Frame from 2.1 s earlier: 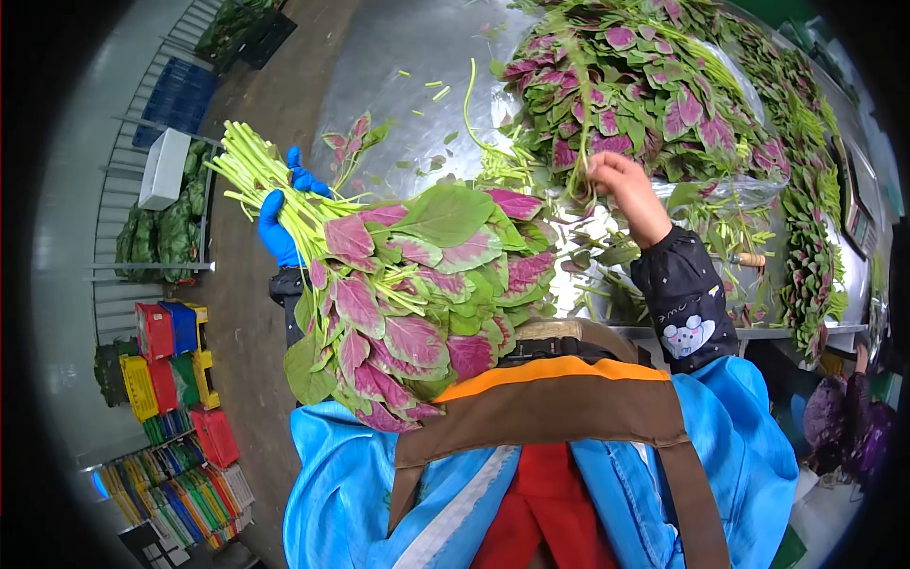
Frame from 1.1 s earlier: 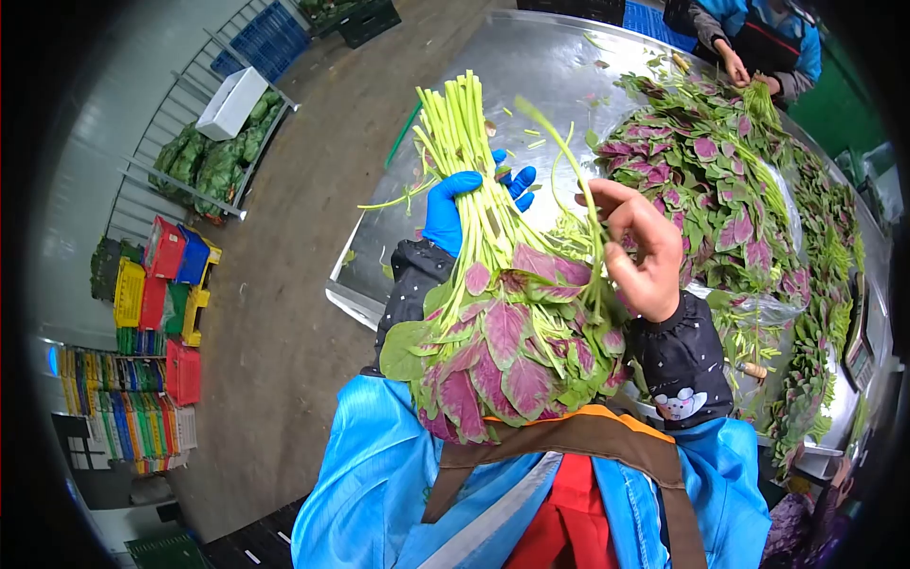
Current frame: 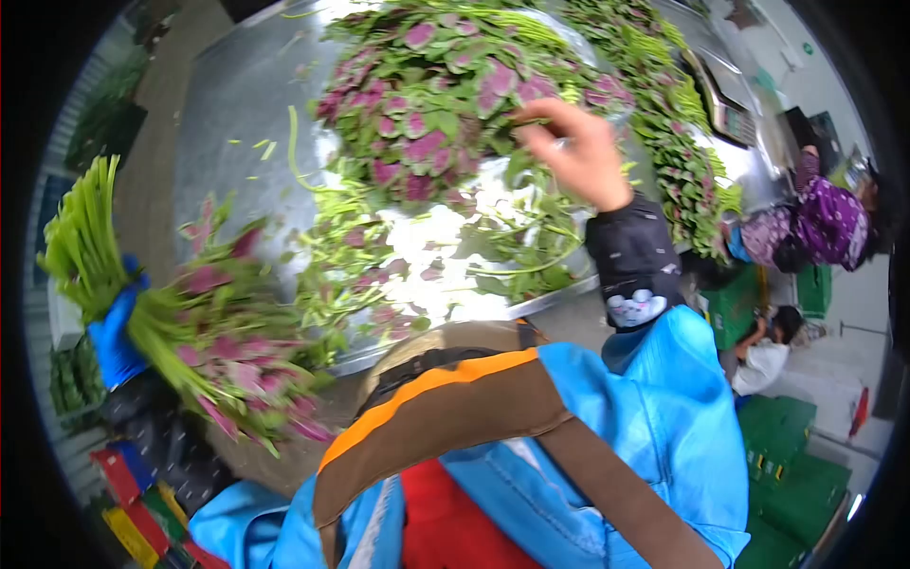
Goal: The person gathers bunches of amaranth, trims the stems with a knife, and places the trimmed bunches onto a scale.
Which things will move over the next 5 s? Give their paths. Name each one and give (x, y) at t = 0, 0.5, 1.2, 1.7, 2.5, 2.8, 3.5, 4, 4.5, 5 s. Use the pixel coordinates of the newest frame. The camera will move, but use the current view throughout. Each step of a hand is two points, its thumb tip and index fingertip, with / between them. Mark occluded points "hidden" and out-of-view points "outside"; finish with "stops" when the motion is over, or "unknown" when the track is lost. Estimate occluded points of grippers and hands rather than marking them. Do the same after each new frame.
bunch of amaranth: (178, 327) (260, 286) (282, 294) (285, 300) (294, 290) (293, 309) (257, 213) (413, 215) (408, 255) (486, 259)
wooden-handled knife: (597, 204) (607, 200) (457, 227) (389, 237) (370, 194) (397, 187) hidden hidden hidden hidden
left hand: (127, 289)/(114, 255) (296, 279)/(297, 251) (333, 259)/(329, 231) (333, 253)/(331, 231) (308, 244)/(308, 215) (314, 278)/(321, 235) (221, 166)/(199, 117) (203, 274)/(194, 257) (265, 289)/(270, 233) (245, 238)/(253, 236)
right hand: (526, 132)/(525, 116) (613, 203)/(607, 188) (460, 260)/(462, 241) (395, 253)/(400, 237) (378, 222)/(371, 199) (403, 237)/(397, 208) (291, 266)/(269, 133) (400, 223)/(391, 203) (435, 260)/(393, 251) (555, 304)/(493, 302)

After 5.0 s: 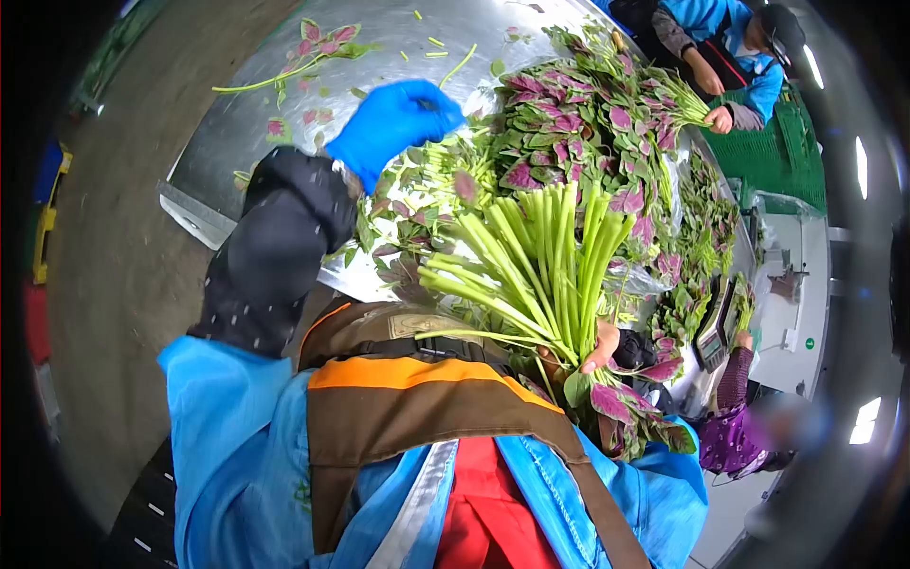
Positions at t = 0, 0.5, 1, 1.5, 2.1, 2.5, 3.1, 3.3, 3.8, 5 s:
bunch of amaranth: (562, 313) hidden hidden hidden hidden hidden hidden hidden hidden (513, 317)
left hand: (462, 118)/(455, 121) (504, 179)/(484, 170) (536, 282)/(521, 279) (520, 294)/(504, 253) (483, 253)/(458, 217) (423, 191)/(410, 189) (436, 181)/(426, 177) (489, 246)/(485, 234) (474, 253)/(471, 241) (444, 372)/(480, 322)

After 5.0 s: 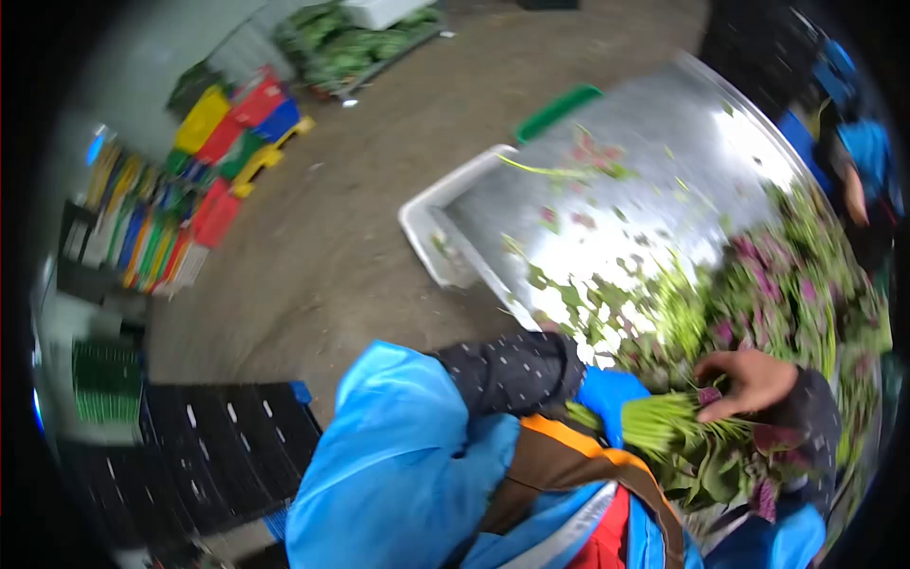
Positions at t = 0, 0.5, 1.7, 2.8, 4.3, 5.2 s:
bunch of amaranth: (682, 427) (619, 314) (643, 312) (702, 292) (642, 320) (636, 315)
left hand: (615, 451)/(654, 427) (630, 381)/(647, 354) (621, 354)/(630, 344) (573, 226)/(583, 221) (614, 374)/(636, 358) (598, 365)/(619, 356)
right hand: (705, 421)/(703, 374) (704, 397)/(694, 367) (652, 362)/(648, 349) (762, 378)/(767, 359) (685, 362)/(690, 364) (659, 369)/(671, 345)

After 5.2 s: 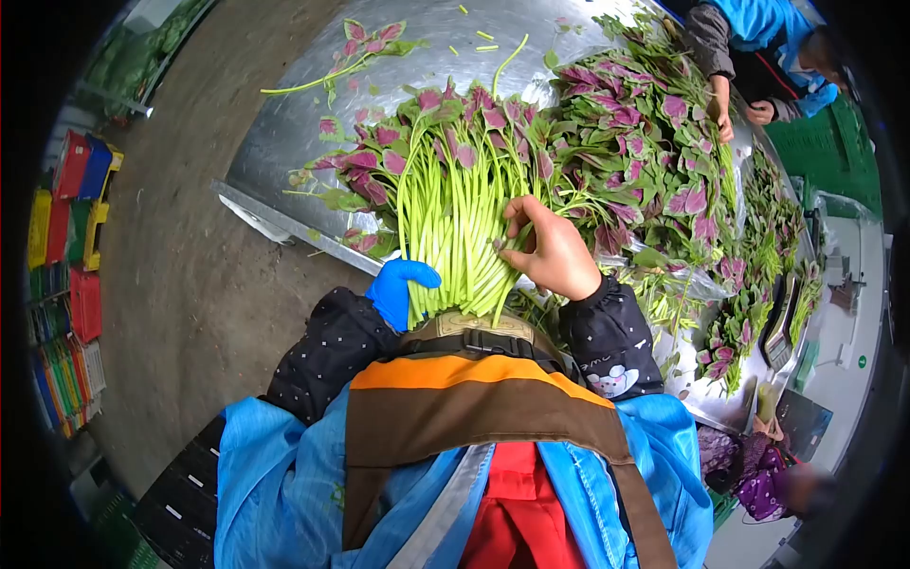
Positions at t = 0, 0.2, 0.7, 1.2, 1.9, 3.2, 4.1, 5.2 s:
bunch of amaranth: (455, 199) (455, 202) (466, 203) (467, 192) (464, 201) (503, 189) (749, 358) (730, 367)
left hand: (429, 277)/(456, 253) (430, 277)/(460, 248) (425, 279)/(446, 258) (433, 276)/(457, 253) (408, 264)/(431, 253) (471, 301)/(482, 270) unknown
right hand: (509, 253)/(512, 220) (509, 251)/(512, 218) (609, 311)/(611, 302) (471, 254)/(472, 243) (591, 353)/(573, 328) (500, 302)/(500, 282) (718, 399)/(709, 383) (721, 403)/(717, 388)

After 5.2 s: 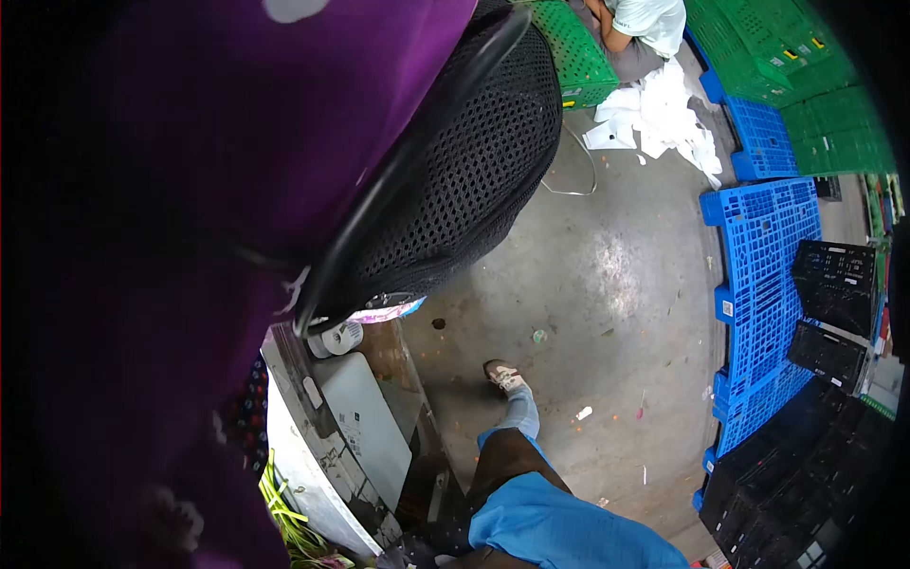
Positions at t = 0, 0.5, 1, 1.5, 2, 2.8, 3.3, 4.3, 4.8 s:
bunch of amaranth: (291, 533) outside outside outside outside outside outside stops

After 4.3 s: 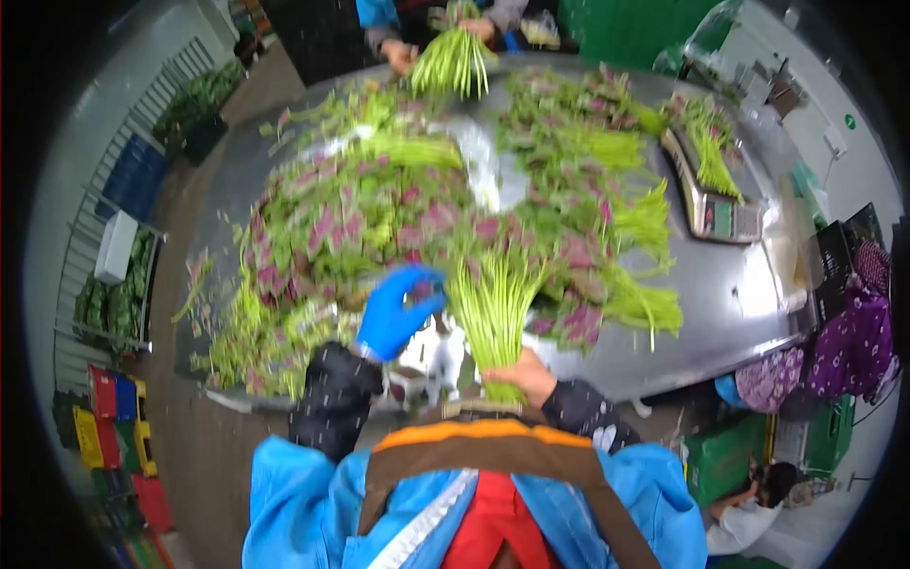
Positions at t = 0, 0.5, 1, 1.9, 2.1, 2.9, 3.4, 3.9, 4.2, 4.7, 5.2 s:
bunch of amaranth: (495, 292) (500, 303) (489, 302) (492, 302) (498, 299) (494, 303) (496, 306) (493, 314) (493, 314) (478, 308) (491, 309)
left hand: (442, 302)/(437, 280) (491, 282)/(482, 264) (443, 320)/(438, 306) (428, 345)/(429, 327) (505, 310)/(499, 280) (507, 379)/(509, 350) (491, 380)/(500, 352) (476, 385)/(491, 355) (474, 379)/(489, 361) (457, 388)/(473, 373) (461, 395)/(464, 376)
right hand: (486, 375)/(482, 348) (483, 376)/(481, 346) (482, 376)/(479, 345) (483, 373)/(481, 343) (483, 374)/(481, 344) (497, 342)/(487, 332) (506, 351)/(501, 336) (507, 348)/(500, 328) (519, 342)/(511, 324) (501, 335)/(494, 318) (580, 372)/(576, 371)

